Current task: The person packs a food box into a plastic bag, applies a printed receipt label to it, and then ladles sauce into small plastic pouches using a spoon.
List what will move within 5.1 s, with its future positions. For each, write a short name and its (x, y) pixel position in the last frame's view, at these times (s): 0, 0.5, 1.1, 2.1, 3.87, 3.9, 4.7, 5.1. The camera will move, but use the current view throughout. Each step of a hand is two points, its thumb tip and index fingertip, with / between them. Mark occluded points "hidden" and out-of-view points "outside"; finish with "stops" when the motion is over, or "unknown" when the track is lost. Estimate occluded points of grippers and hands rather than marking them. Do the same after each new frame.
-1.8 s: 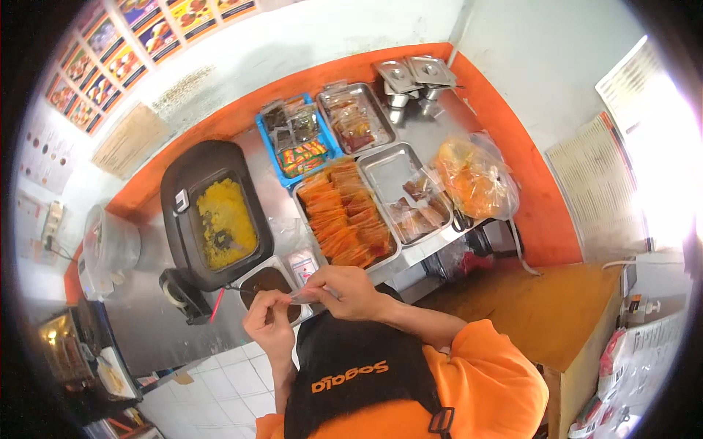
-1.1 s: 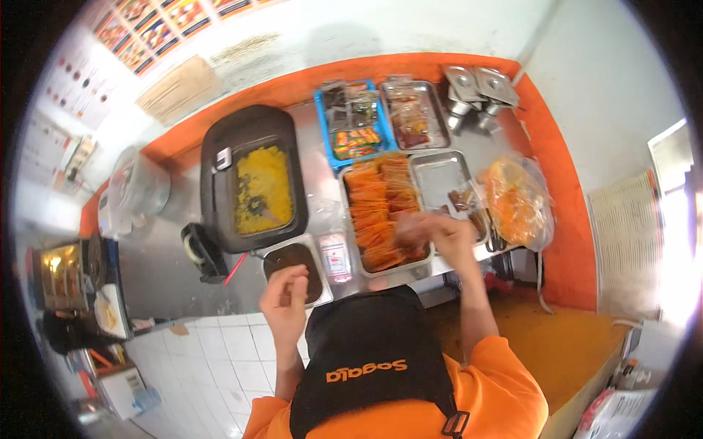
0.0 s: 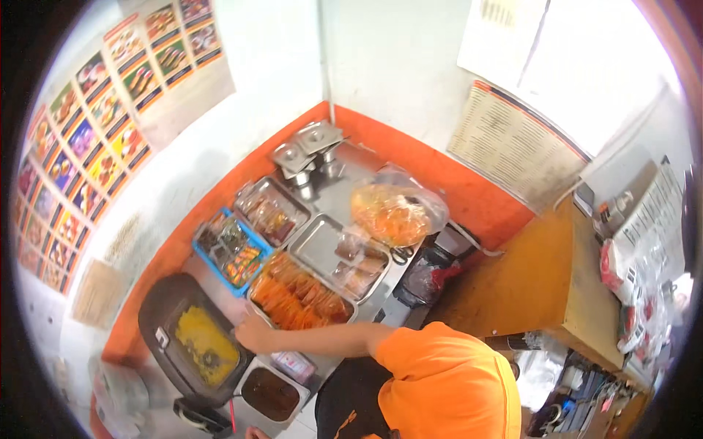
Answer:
small clear plastic sauce pouch: (253, 346) (250, 367) (250, 381) (243, 397) hidden hidden hidden outside
left hand: (256, 431)/(248, 429) (258, 390)/(247, 390) (249, 404)/(241, 398) (253, 404)/(260, 408) (252, 406)/(251, 408) (250, 409)/(249, 410) (279, 432)/(258, 421) outside
right hand: (247, 337)/(248, 332) (252, 373)/(263, 374) (257, 397)/(260, 392) (266, 400)/(264, 393) (271, 400)/(273, 395) (271, 402)/(273, 397) (281, 426)/(276, 426) (264, 372)/(256, 350)

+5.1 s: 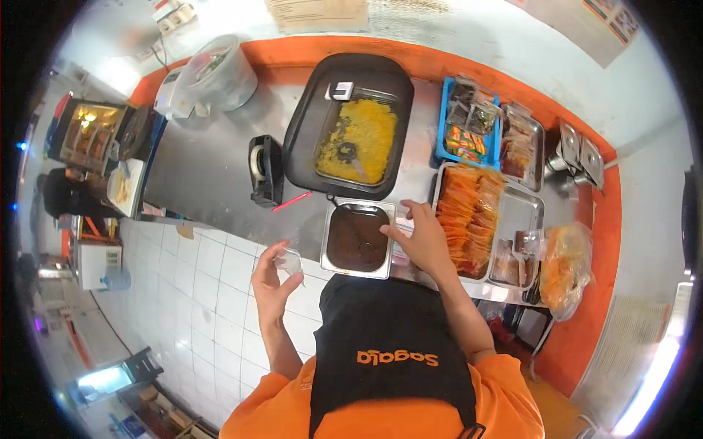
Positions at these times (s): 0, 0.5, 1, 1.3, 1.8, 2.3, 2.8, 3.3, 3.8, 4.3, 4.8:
small clear plastic sauce pouch: (288, 262) (280, 266) (297, 254) (296, 248) (335, 235) (336, 233) (337, 232) (317, 237) (327, 235) (331, 237) (333, 235)
small black ladle: (337, 206) (341, 215) (366, 225) (375, 226) (385, 211) (389, 234) (400, 217) (356, 228) stops
left hand: (301, 272)/(282, 242) (301, 276)/(275, 247) (316, 267)/(296, 235) (317, 261)/(295, 228) (354, 240)/(333, 211) (355, 241)/(328, 200) (357, 240)/(328, 199) (337, 246)/(307, 208) (348, 243)/(312, 204) (351, 244)/(318, 205) (344, 243)/(311, 202)
right hand: (388, 223)/(405, 203) (342, 222)/(350, 217) (360, 228)/(365, 233) (381, 213)/(378, 221) (409, 199)/(403, 201) (407, 236)/(408, 228) (423, 213)/(420, 208) (382, 228)/(406, 194) (348, 272)/(348, 227) (363, 267)/(352, 230) (527, 409)/(422, 398)

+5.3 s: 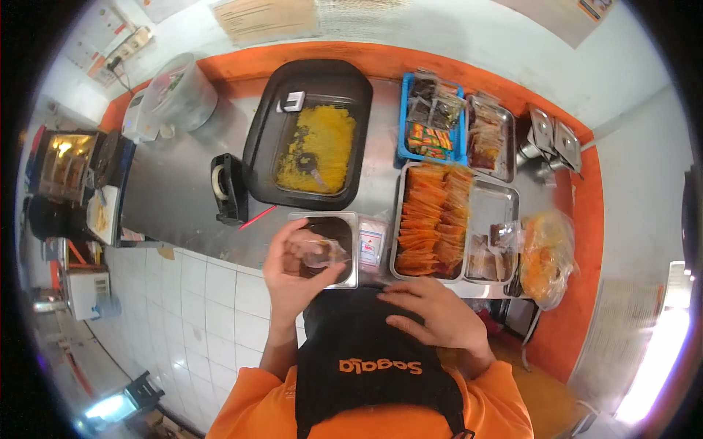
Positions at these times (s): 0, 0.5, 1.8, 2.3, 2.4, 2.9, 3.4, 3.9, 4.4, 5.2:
small clear plastic sauce pouch: (321, 252) (368, 263) (337, 254) (343, 262) (394, 254) (503, 234) stops
left hand: (339, 263)/(303, 217) (377, 275)/(355, 228) (336, 252)/(334, 238) (340, 258)/(342, 257) (340, 260)/(344, 245) (300, 247)/(300, 233) (305, 261)/(303, 244) (274, 249)/(275, 240) (327, 233)/(325, 213) (336, 223)/(333, 199)
right hand: (401, 321)/(394, 309) (380, 269)/(387, 256) (360, 265)/(363, 258) (384, 268)/(384, 261) (419, 253)/(417, 251) (514, 236)/(522, 236) (411, 306)/(418, 309) (366, 208)/(370, 209) (359, 206)/(363, 204) (346, 203)/(357, 199)

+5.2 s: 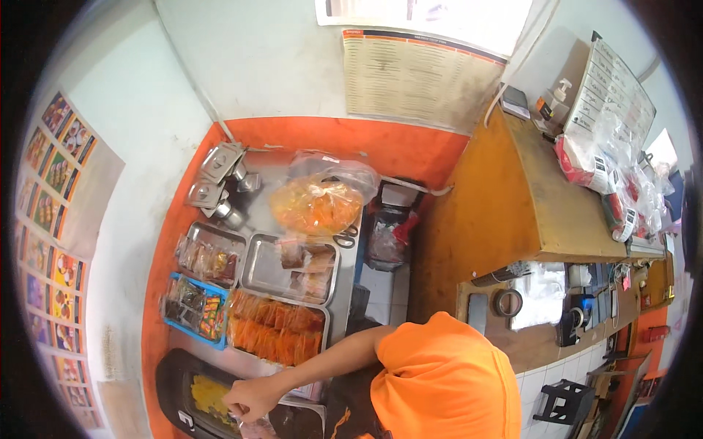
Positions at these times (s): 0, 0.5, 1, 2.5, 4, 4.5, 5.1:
small clear plastic sauce pouch: (252, 423) (245, 421) (257, 426) hidden outside outside outside
small black ladle: outside outside outside outside outside (280, 419) (293, 413)
left hand: (258, 427)/(245, 422) (268, 436)/(265, 429) (266, 438)/(269, 434) (309, 412)/(306, 417) outside outside outside
right hand: (245, 417)/(242, 409) (245, 422)/(231, 405) (339, 411)/(337, 395) (303, 410)/(312, 401) (288, 430)/(277, 426) (281, 419)/(282, 411) (284, 404)/(291, 403)

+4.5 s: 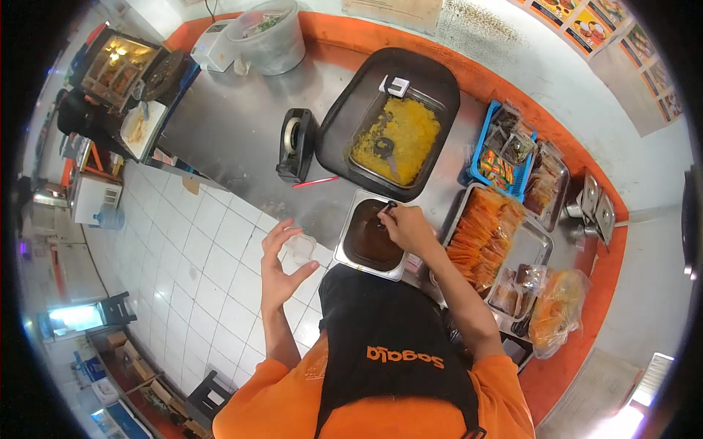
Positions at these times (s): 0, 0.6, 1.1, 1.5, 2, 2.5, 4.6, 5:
small clear plastic sauce pouch: (299, 248) (317, 234) (346, 231) (368, 226) (365, 223) (367, 235) (444, 244) (534, 268)
small black ladle: (386, 215) (391, 234) (422, 221) (425, 237) (429, 239) (361, 199) stops
left hand: (318, 264)/(301, 230) (331, 247)/(319, 215) (362, 239)/(348, 211) (383, 239)/(368, 209) (380, 234)/(366, 206) (377, 244)/(360, 214) (404, 240)/(406, 231) (336, 212)/(338, 207)
right hand: (382, 213)/(388, 214) (401, 225)/(397, 231) (445, 213)/(437, 216) (439, 242)/(438, 238) (439, 245)/(441, 239) (380, 247)/(388, 220) (450, 248)/(443, 241) (543, 261)/(540, 258)

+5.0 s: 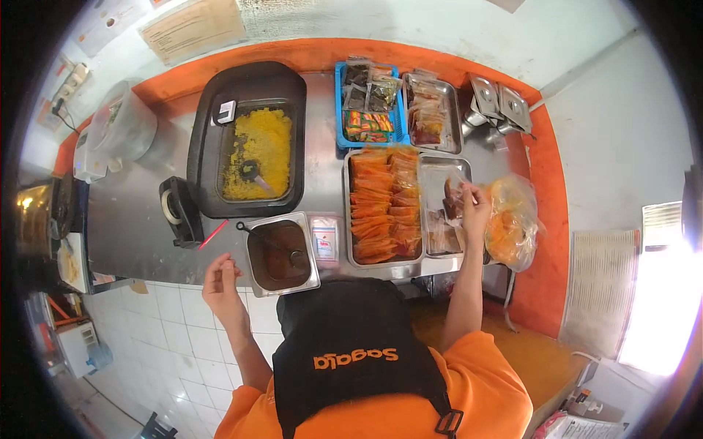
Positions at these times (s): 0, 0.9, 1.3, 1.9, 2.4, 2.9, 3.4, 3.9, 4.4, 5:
labelled packet of plastic pouches: (325, 241) (323, 246) (335, 226) (329, 258) (325, 256) (318, 252) (315, 247) (323, 255) (326, 190) (324, 178)
stack of empty clear zip pouches: hidden hidden hidden hidden hidden (339, 243) (339, 238) (347, 236) (384, 202) (327, 177)
left hand: (228, 259)/(229, 253) (233, 258)/(232, 251) (295, 260)/(279, 235) (333, 267)/(324, 231) (330, 267)/(312, 220) (318, 264)/(308, 222) (320, 260)/(311, 213) (332, 264)/(323, 221) (341, 183)/(302, 145) (237, 252)/(220, 231)
right hand: (464, 185)/(460, 184) (323, 229)/(323, 215) (343, 217)/(345, 211) (353, 266)/(345, 246) (345, 251)/(341, 240) (351, 244)/(350, 234) (356, 239)/(353, 224) (361, 226)/(357, 218) (397, 194)/(396, 182) (326, 182)/(331, 180)

